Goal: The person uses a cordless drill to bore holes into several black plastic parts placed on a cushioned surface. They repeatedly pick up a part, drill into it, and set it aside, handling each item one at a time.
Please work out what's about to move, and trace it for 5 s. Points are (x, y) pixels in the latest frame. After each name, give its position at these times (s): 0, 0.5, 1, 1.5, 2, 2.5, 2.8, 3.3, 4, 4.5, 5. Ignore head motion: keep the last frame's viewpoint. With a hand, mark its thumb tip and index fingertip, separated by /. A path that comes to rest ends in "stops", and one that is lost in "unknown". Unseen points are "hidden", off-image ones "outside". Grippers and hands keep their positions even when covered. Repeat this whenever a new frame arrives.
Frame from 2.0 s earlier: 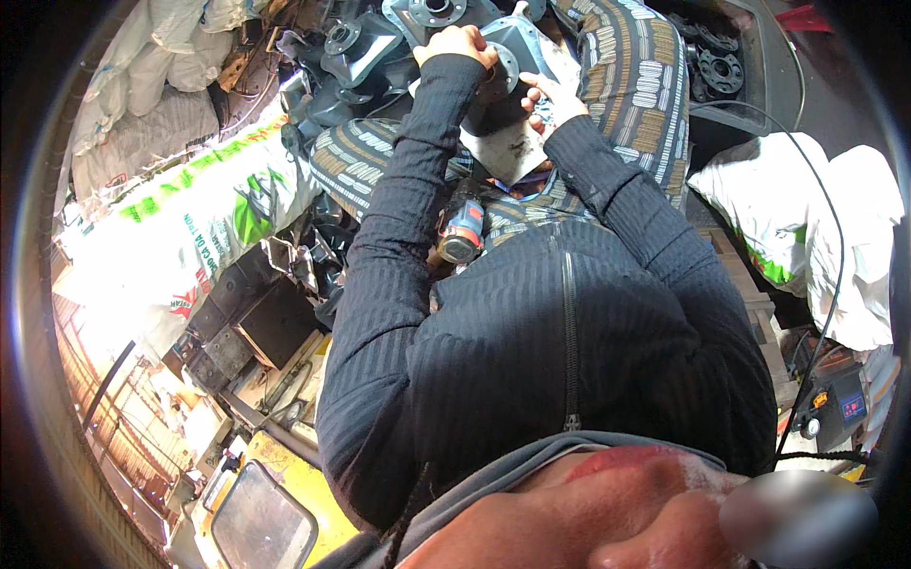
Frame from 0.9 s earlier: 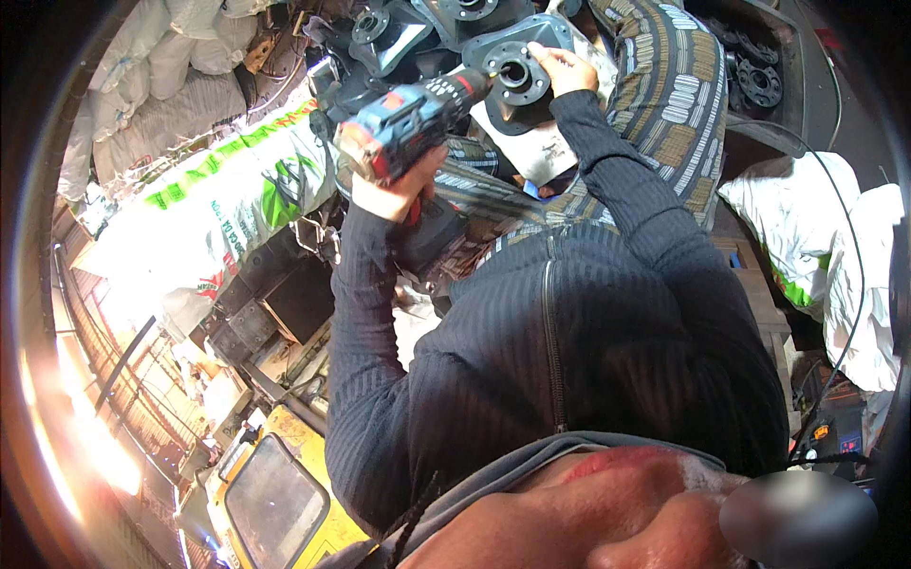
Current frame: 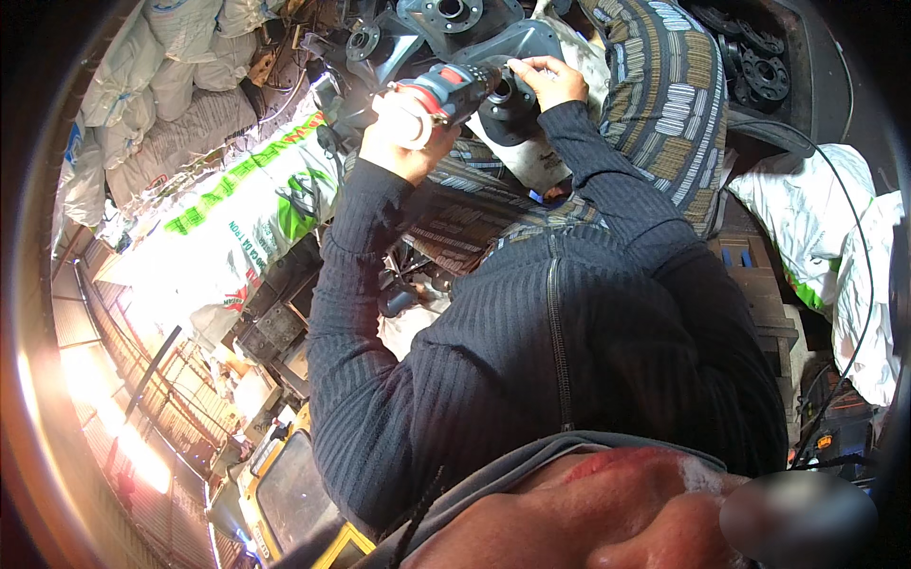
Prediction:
blue and red cordless drill: (434, 100) (444, 87) (442, 79) (508, 239) (489, 252) stops
black plastic horn with flange: (515, 81) (521, 79) (510, 78) (507, 81) (312, 118) (373, 92) hidden hidden hidden hidden hidden
black plastic horn: hidden hidden hidden hidden hidden hidden hidden hidden hidden (376, 232) (478, 83)
handful of small screws: hidden hidden hidden hidden (545, 99) (538, 146) (524, 159) (510, 178) (546, 153) hidden hidden
left hand: (450, 134)/(438, 102) (451, 116)/(444, 96) (458, 115)/(449, 92) (472, 260)/(456, 214) (307, 149)/(321, 151) (369, 117)/(378, 117) (376, 170)/(373, 171) (357, 186)/(360, 185) (451, 205)/(451, 217) (375, 255)/(383, 257) (467, 144)/(474, 115)
right hand: (513, 65)/(524, 67) (521, 65)/(529, 77) (518, 61)/(527, 71) (522, 54)/(533, 64) (510, 63)/(483, 61) (504, 104)/(516, 118) (499, 120)/(480, 125) (491, 158)/(472, 137) (525, 142)/(504, 109) unknown

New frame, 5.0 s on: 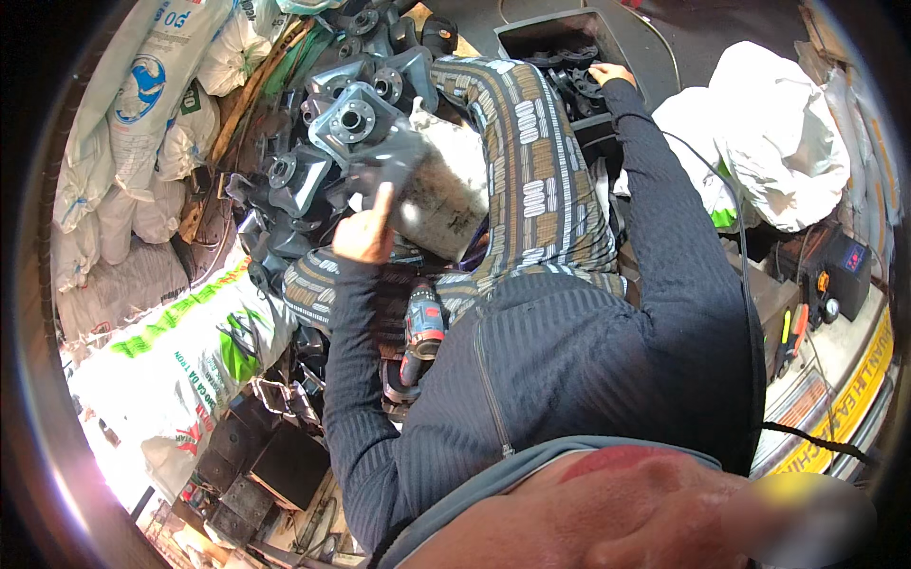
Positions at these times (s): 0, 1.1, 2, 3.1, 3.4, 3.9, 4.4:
black plastic horn: (382, 168) (424, 197) (433, 189) (421, 195) stops
round perforated flange ring: hidden (418, 179) (423, 180) (417, 185) (419, 186) (403, 192) (404, 193)
left hand: (383, 228)/(383, 192) (390, 188)/(385, 179) (402, 183)/(394, 166) (391, 194)/(388, 187) (396, 189)/(390, 185) (380, 195)/(379, 187) (380, 194)/(380, 184)
right hand: (589, 69)/(594, 64) (431, 161)/(445, 163) (456, 135)/(447, 147) (445, 169)/(443, 170) (430, 175)/(434, 176) (420, 178)/(423, 183) (421, 179)/(422, 184)

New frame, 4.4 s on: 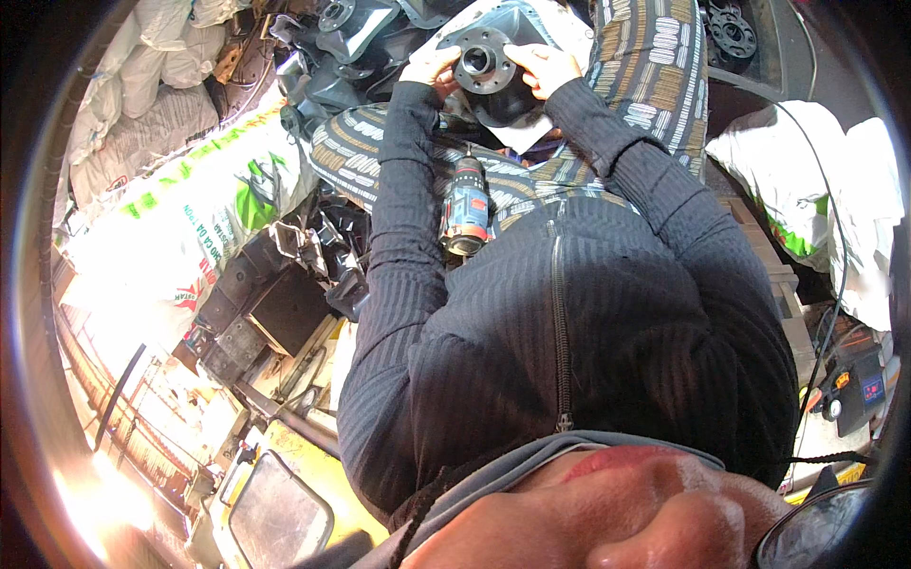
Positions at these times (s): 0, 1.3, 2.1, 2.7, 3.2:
blue and red cordless drill: (465, 211) (466, 212) (384, 90) (392, 85) (405, 85)
round perforated flange ring: (481, 61) (501, 58) (495, 68) stops
left hand: (452, 55)/(454, 44) (449, 250)/(437, 201) (413, 119)/(391, 92) (408, 120)/(396, 90) (401, 120)/(406, 97)
right hand: (507, 51)/(506, 57) (520, 53)/(530, 57) (514, 60)/(526, 64) stops

